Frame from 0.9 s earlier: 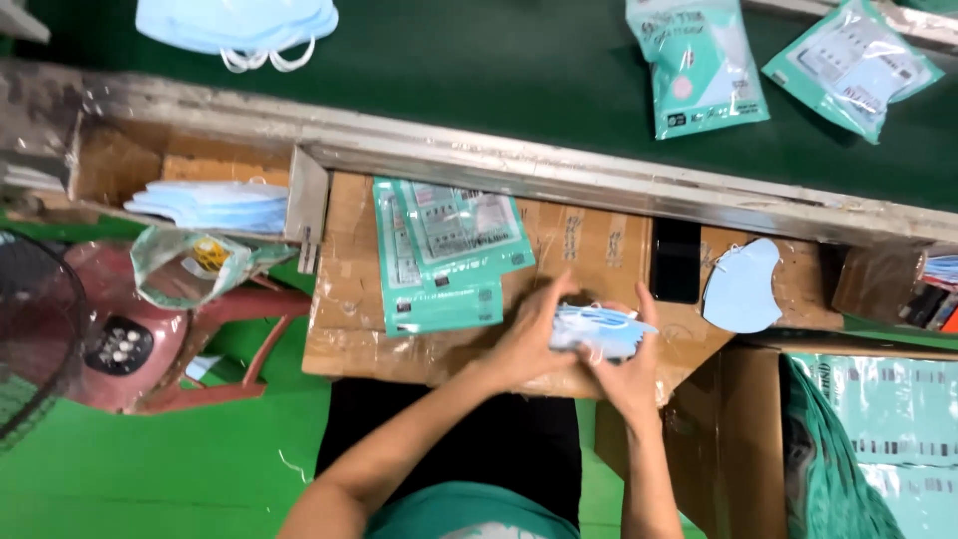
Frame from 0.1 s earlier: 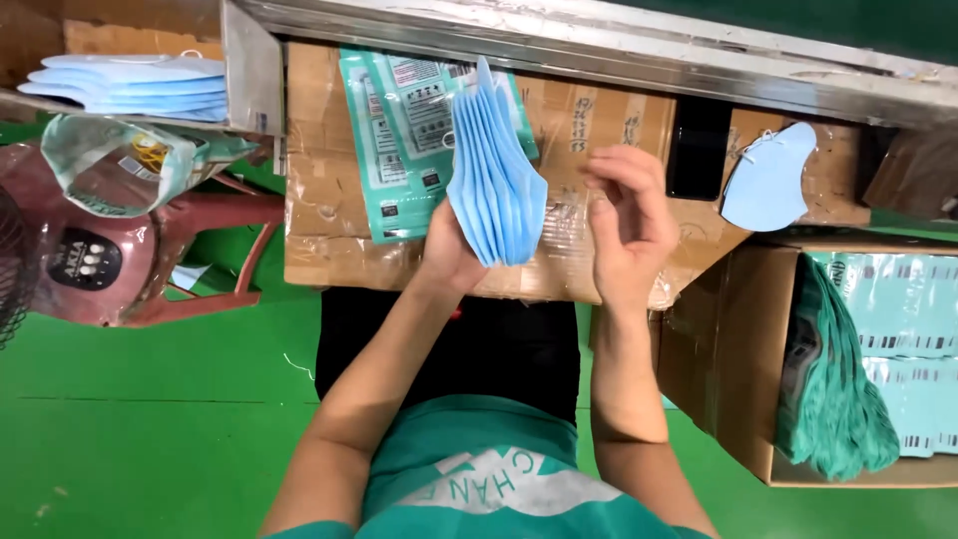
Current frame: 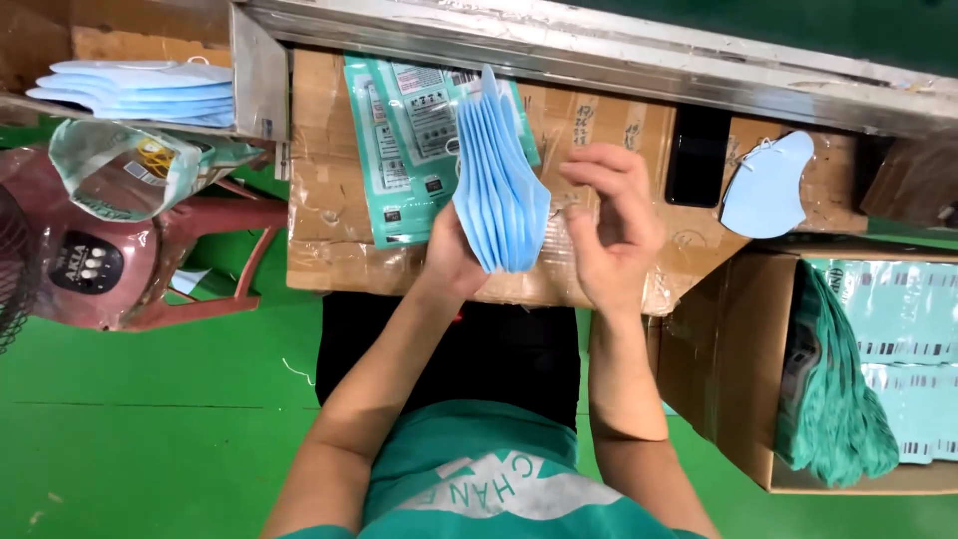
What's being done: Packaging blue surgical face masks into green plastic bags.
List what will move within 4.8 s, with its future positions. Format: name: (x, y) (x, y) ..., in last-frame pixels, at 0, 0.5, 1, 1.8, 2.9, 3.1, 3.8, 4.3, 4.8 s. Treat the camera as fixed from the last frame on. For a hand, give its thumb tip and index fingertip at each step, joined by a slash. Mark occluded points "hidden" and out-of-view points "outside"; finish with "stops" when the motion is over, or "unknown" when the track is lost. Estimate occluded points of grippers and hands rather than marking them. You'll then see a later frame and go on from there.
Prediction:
stack of blue face masks: (500, 186) (500, 175) (476, 185) (311, 216) (650, 220) (648, 214) (524, 197) (525, 244) (515, 239)
single blue face mask: hidden hidden hidden (278, 120) (142, 73) stops
green plastic mask bag: (442, 114) (442, 114) (442, 114) (442, 114) (442, 114) (442, 114) (456, 113) (472, 127) (507, 127)
left hand: (466, 184)/(502, 175) (463, 176)/(499, 169) (447, 193)/(465, 173) (283, 246)/(293, 219) (620, 237)/(622, 167) (568, 203)/(571, 170) (498, 178)/(506, 146) (502, 210)/(496, 202) (483, 233)/(461, 191)
right hand: (568, 199)/(571, 165) (527, 206)/(535, 172) (513, 182)/(493, 172) (332, 134)/(323, 116) (648, 233)/(669, 195) (675, 218)/(674, 203) (556, 183)/(556, 167) (534, 225)/(554, 211) (544, 212)/(564, 190)

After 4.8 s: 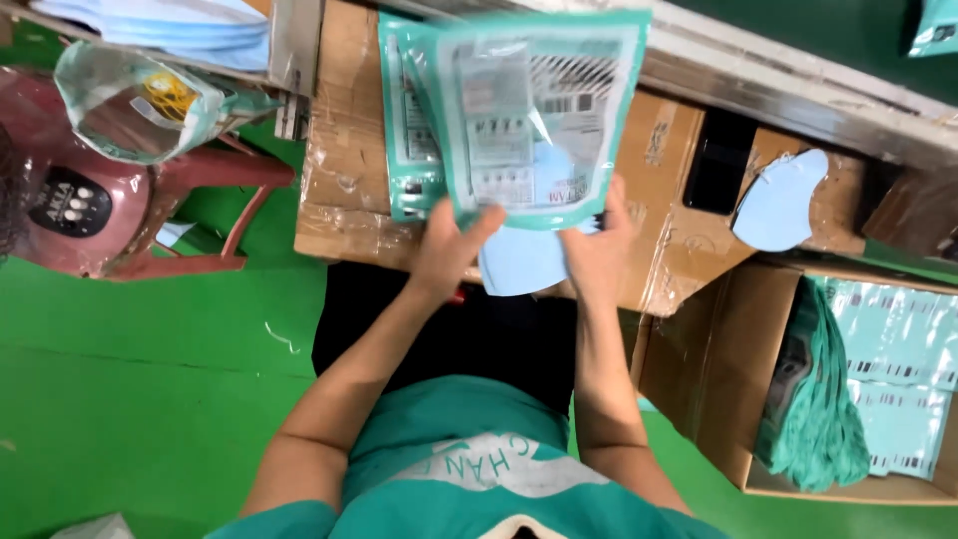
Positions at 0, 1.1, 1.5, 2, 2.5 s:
stack of blue face masks: (530, 232) (528, 202) (523, 244) (535, 242) (533, 279)
green plastic mask bag: (536, 120) (533, 201) (523, 235) (537, 246) (536, 271)
left hand: (502, 223)/(484, 179) (561, 289)/(571, 265) (527, 234)/(524, 215) (483, 227)/(480, 214) (515, 248)/(509, 239)
right hand: (560, 208)/(582, 188) (582, 234)/(600, 209) (572, 269)/(576, 240) (603, 243)/(642, 204) (611, 233)/(614, 232)

